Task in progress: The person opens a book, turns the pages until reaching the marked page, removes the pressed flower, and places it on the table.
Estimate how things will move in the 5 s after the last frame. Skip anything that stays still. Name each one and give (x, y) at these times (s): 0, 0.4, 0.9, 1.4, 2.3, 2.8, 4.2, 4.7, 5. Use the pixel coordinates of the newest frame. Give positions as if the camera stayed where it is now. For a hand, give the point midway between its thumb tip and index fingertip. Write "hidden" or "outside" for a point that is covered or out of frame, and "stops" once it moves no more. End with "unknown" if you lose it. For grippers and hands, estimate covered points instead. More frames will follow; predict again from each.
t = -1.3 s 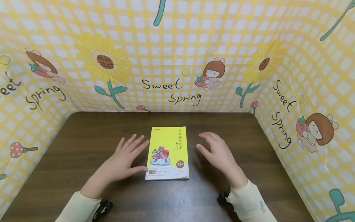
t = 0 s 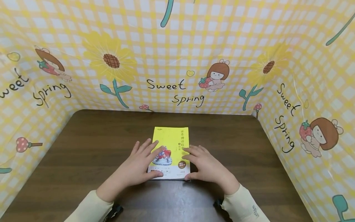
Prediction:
yellow paperback book: (170, 153) (170, 153) (170, 153) (170, 153) (169, 152) (170, 152) (158, 150) (156, 150) (155, 150)
left hand: (158, 159) (164, 161) (168, 165) (169, 168) (167, 166) (168, 161) (143, 158) (144, 161) (148, 161)
right hand: (178, 167) (177, 170) (177, 170) (176, 166) (179, 158) (183, 152) (175, 168) stops

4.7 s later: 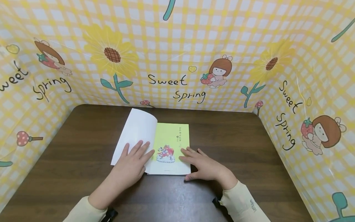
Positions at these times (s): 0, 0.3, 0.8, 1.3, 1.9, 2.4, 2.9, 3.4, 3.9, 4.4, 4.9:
left hand: (144, 157) (149, 157) (153, 156) (153, 158) (153, 159) (153, 160) (153, 158) (152, 155) (151, 146) (150, 148) (151, 155)
right hand: (176, 167) (176, 166) (176, 165) (177, 165) (179, 166) (184, 167) (182, 159) (185, 149) (182, 151) (178, 159) (178, 163)

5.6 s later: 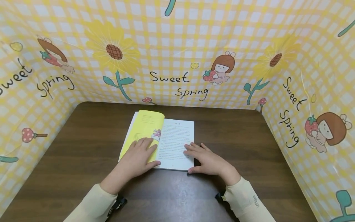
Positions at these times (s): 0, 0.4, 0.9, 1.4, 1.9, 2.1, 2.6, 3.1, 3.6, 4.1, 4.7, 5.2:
left hand: (153, 154) (151, 154) (153, 154) (154, 155) (154, 156) (154, 155) (155, 156) (154, 156) (155, 156) (155, 156) (154, 154) (153, 146)

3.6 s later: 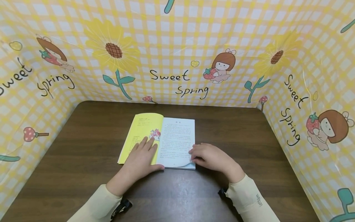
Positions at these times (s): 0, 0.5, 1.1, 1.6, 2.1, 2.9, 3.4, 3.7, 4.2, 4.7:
left hand: (155, 155) (155, 155) (154, 152) (154, 144) (152, 147) (153, 151) (156, 155) stops
right hand: (187, 160) (185, 154) (185, 147) (184, 147) (182, 152) (181, 158) (181, 161) (180, 161) (180, 160) (183, 161)

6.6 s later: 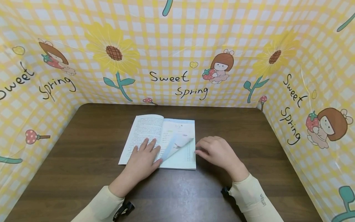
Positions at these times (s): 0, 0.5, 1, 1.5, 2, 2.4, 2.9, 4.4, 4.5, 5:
right hand: (190, 150) (189, 150) (188, 151) (187, 152) (186, 153) (183, 151) (181, 156) (182, 160) (182, 161) (186, 164)

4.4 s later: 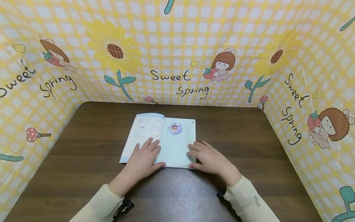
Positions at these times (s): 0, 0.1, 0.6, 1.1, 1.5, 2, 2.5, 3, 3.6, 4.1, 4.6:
right hand: (182, 159) (183, 160) (187, 163) (189, 161) (187, 157) (187, 149) (187, 149) (186, 152) (185, 154) (183, 156) (182, 157)

